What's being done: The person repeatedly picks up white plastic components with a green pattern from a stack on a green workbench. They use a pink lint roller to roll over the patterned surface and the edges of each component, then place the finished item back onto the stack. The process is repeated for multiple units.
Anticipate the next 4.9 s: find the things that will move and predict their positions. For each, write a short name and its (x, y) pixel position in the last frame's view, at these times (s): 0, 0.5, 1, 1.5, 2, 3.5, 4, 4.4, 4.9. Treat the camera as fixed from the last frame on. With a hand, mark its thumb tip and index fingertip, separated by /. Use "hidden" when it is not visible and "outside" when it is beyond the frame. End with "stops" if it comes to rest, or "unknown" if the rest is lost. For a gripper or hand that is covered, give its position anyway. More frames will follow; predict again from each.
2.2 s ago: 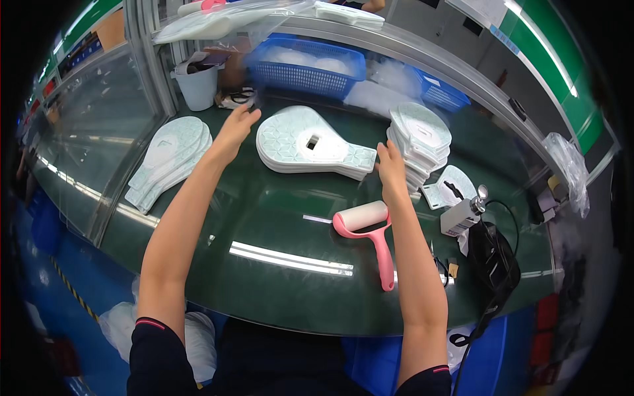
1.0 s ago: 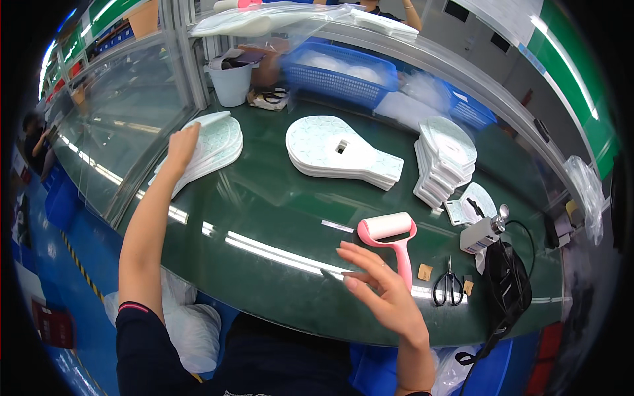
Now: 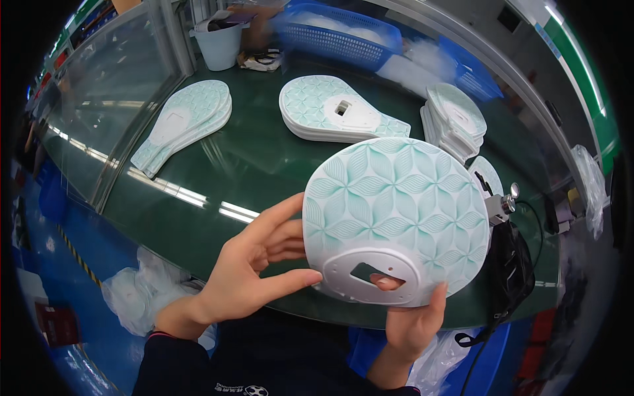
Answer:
white paddle-shaped component with green pattern: (394, 226) (399, 253) (402, 258) (395, 263) (428, 258) (303, 244) (340, 283) (371, 278) (383, 258)
small tan adhesive patch: hidden hidden hidden hidden hidden (431, 248) (474, 253) (356, 333) (363, 332)
left hand: (316, 276)/(309, 197) (297, 288)/(303, 255) (289, 291)/(296, 260) (263, 255)/(305, 244) (214, 308)/(228, 293) (255, 244)/(261, 230) (292, 294)/(303, 267) (309, 307)/(315, 282) (317, 309)/(319, 286)
right hand: (449, 283)/(411, 255) (409, 309)/(482, 277) (466, 311)/(476, 280) (442, 315)/(457, 285) (469, 313)/(479, 279) (439, 253)/(448, 246) (478, 255)/(480, 245) (338, 319)/(376, 311) (328, 311)/(367, 309)

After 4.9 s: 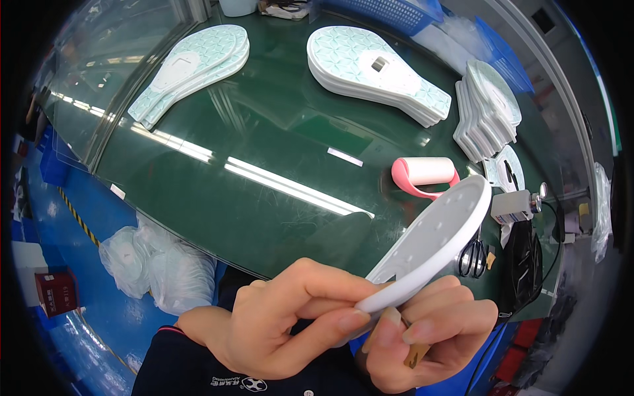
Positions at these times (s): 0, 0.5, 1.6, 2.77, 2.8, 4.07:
white paddle-shaped component with green pattern: (428, 247) (431, 256) (399, 293) (365, 229) (360, 230) (421, 244)
pink lint roller: (426, 186) (426, 186) (426, 186) (493, 223) (484, 212) hidden
small tan adhesive patch: (414, 348) (441, 340) (486, 240) (462, 233) stops
left hand: (356, 314)/(361, 285) (357, 314)/(367, 281) (334, 313)/(354, 277) (282, 245)/(297, 206) (275, 246)/(292, 207) (265, 190)/(361, 168)
right hand: (369, 316)/(423, 321) (417, 313)/(449, 319) (494, 235)/(495, 233) (490, 264)/(487, 249) (487, 250)/(484, 238) (438, 306)/(427, 270)

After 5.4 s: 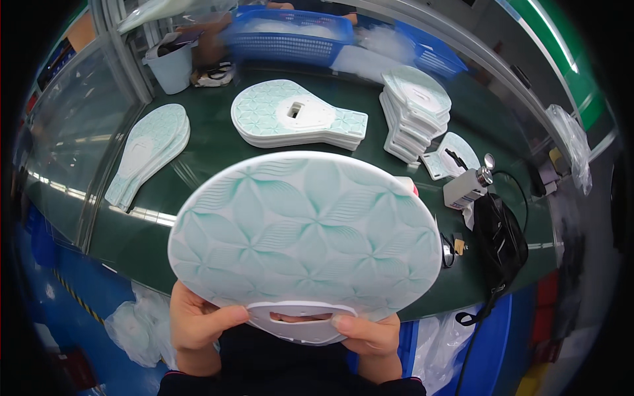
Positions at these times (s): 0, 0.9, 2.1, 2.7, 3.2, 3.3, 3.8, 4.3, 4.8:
white paddle-shaped component with green pattern: (305, 246) (299, 306) (285, 321) (253, 278) (245, 301) (251, 301) (264, 313) (264, 315) (273, 321)
small tan adhesive patch: (408, 234) (408, 234) (408, 234) (421, 231) (392, 296) (352, 326) (323, 351) (347, 337) (355, 331)
left hand: (246, 315)/(230, 254) (282, 333)/(266, 224) (234, 310)/(264, 272) (189, 260)/(208, 238) (211, 304)/(236, 278) (223, 309)/(243, 292) (242, 334)/(258, 297) (236, 330)/(253, 298) (224, 335)/(238, 303)
right hand: (340, 327)/(331, 265) (328, 353)/(326, 300) (341, 356)/(333, 299) (414, 232)/(424, 226) (421, 285)/(428, 255) (342, 322)/(372, 293) (289, 331)/(326, 325) (330, 323)/(366, 306) (329, 319)/(364, 298)

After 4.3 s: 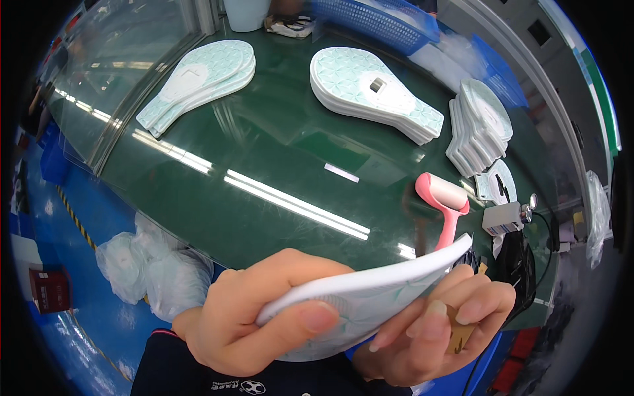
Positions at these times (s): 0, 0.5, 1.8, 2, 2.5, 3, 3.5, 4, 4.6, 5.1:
white paddle-shaped component with green pattern: (365, 302) (364, 309) (360, 303) (359, 304) (346, 292) (358, 296) (344, 266) (356, 298) (432, 242) (422, 244)
pink lint roller: (447, 210) (447, 210) (447, 210) (447, 210) (447, 210) (451, 210) (465, 284) (440, 199) hidden hidden
small tan adhesive patch: (455, 332) (471, 315) (440, 332) (443, 331) (492, 260) hidden hidden hidden hidden hidden
left hand: (326, 319)/(346, 278) (297, 321)/(322, 281) (307, 303)/(312, 274) (308, 305)/(311, 278) (285, 260)/(305, 252) (286, 254)/(312, 253) (277, 230)/(331, 206) (285, 211)/(335, 249) (345, 256)/(365, 180) (340, 310)/(339, 210)
right hand: (440, 317)/(466, 302) (429, 312)/(467, 294) (389, 319)/(436, 317) (389, 319)/(436, 313) (485, 246)/(489, 242) (450, 232)/(470, 214) (446, 308)/(484, 267) (451, 234)/(465, 214) (458, 290)/(454, 258) (413, 324)/(436, 265)

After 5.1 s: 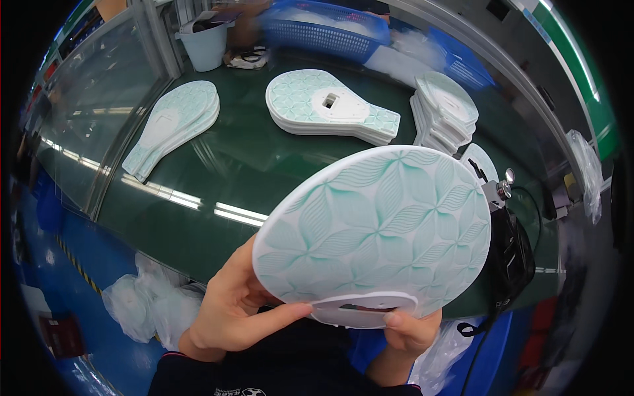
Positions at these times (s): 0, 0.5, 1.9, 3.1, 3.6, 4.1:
white paddle-shaped component with green pattern: (376, 243) (357, 236) (429, 201) (335, 254) (361, 239) (425, 196)
left hand: (303, 311)/(282, 222) (285, 310)/(239, 217) (333, 383)/(352, 292) (184, 268)/(244, 230) (236, 258)/(246, 178) (343, 370)/(348, 288)
right hand: (388, 320)/(406, 260) (376, 327)/(387, 273) (512, 192)/(473, 129) (375, 335)/(377, 274) (456, 286)/(405, 237) (546, 194)/(480, 124)

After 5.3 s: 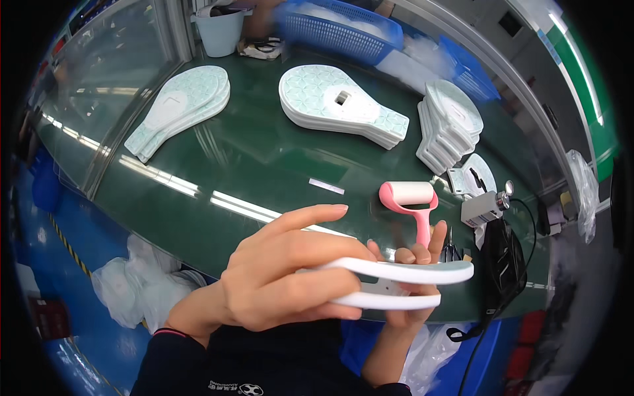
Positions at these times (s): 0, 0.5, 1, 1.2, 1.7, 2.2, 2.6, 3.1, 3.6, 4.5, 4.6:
white paddle-shaped component with green pattern: (391, 280) (393, 285) (390, 273) (378, 272) (365, 269) (368, 265) (391, 280) (363, 273) (366, 266) (371, 243) (365, 232)
left hand: (357, 316)/(348, 274) (358, 331)/(372, 294) (329, 304)/(326, 258) (334, 285)/(341, 280) (320, 293)/(326, 269) (331, 278)/(326, 256) (309, 286)/(308, 266) (301, 271)/(306, 250) (305, 250)/(298, 242) (360, 288)/(385, 267) (354, 284)/(394, 260)
right hand: (420, 274)/(441, 219) (397, 294)/(417, 283) (429, 276)/(435, 256) (397, 274)/(402, 258) (391, 276)/(404, 258) (389, 283)/(461, 224) (403, 307)/(435, 256) (383, 316)/(443, 254) (382, 302)/(431, 241) (398, 267)/(364, 219) (379, 262)/(353, 227)

